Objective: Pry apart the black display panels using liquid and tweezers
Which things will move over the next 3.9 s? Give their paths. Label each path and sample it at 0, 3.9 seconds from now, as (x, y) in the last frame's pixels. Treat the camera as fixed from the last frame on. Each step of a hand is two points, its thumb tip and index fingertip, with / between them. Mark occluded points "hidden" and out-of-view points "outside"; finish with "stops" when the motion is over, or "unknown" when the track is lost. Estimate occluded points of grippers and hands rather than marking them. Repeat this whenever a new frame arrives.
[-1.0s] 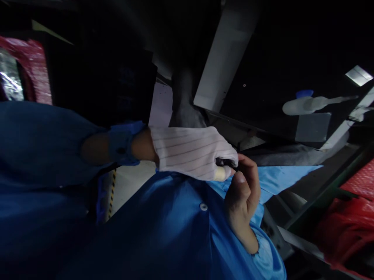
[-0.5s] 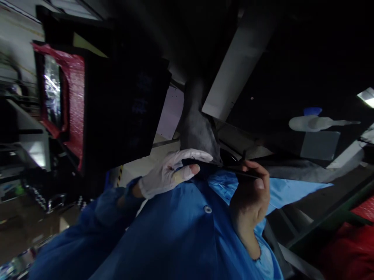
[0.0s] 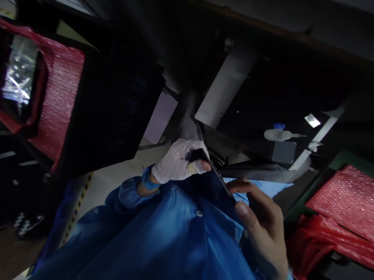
black display panel: (216, 185) (212, 192)
right hand: (234, 197)/(226, 198) (207, 208)/(201, 216)

